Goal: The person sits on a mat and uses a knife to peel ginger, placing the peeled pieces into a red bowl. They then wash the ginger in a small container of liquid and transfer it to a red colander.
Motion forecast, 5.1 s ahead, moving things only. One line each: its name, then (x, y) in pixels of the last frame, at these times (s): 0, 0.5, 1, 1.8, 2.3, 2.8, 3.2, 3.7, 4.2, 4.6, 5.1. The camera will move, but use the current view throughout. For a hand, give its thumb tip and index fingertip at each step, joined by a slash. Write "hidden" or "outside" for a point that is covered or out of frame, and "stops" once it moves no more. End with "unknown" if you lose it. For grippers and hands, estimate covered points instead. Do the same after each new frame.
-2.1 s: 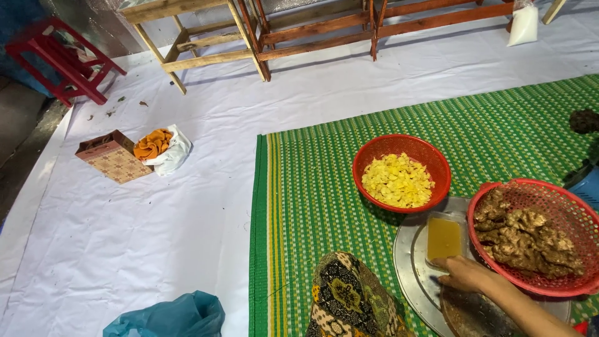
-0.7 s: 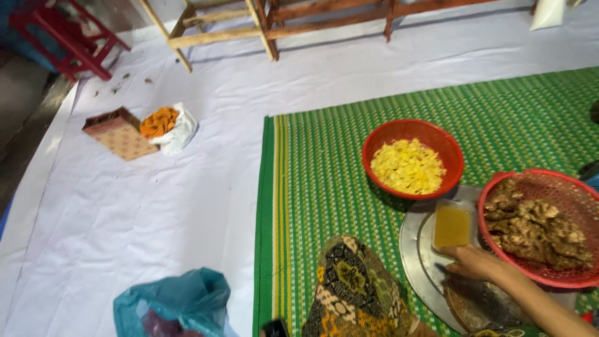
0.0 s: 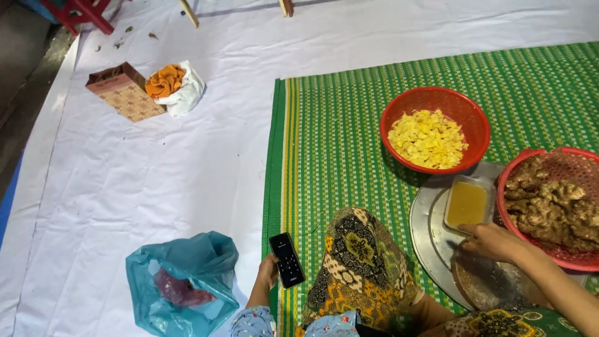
left hand: (276, 260)/(282, 250) (280, 266)/(282, 255) (280, 264)/(281, 258) (282, 265)/(281, 260) (264, 254)/(277, 258) (280, 267)/(281, 256) (278, 263)/(280, 258) (280, 264)/(279, 258) (275, 257)/(280, 259) (272, 251)/(279, 251) (280, 241)/(284, 240)

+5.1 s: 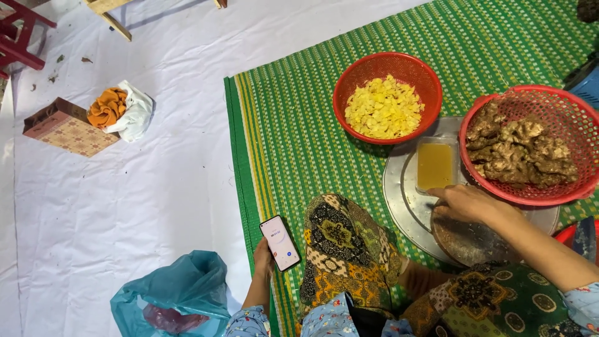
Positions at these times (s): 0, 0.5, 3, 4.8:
left hand: (265, 237)/(270, 235) (268, 235)/(275, 234) (333, 256)/(307, 231) unknown

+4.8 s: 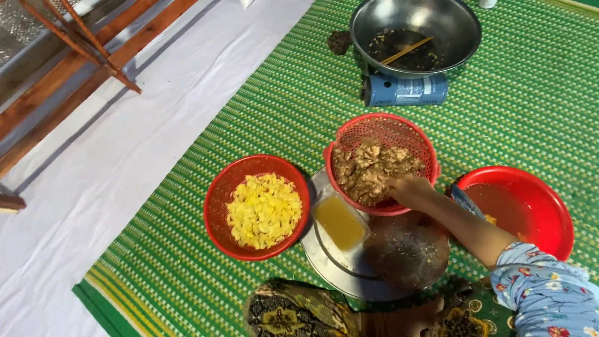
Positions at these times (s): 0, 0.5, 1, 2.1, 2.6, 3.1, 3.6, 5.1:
right hand: (388, 189)/(388, 185) (379, 224)/(385, 221) (380, 229)/(382, 231) (348, 235)/(342, 229) (334, 231)/(337, 231) (337, 235)/(342, 233) (330, 228)/(331, 224) (347, 229)/(340, 221)

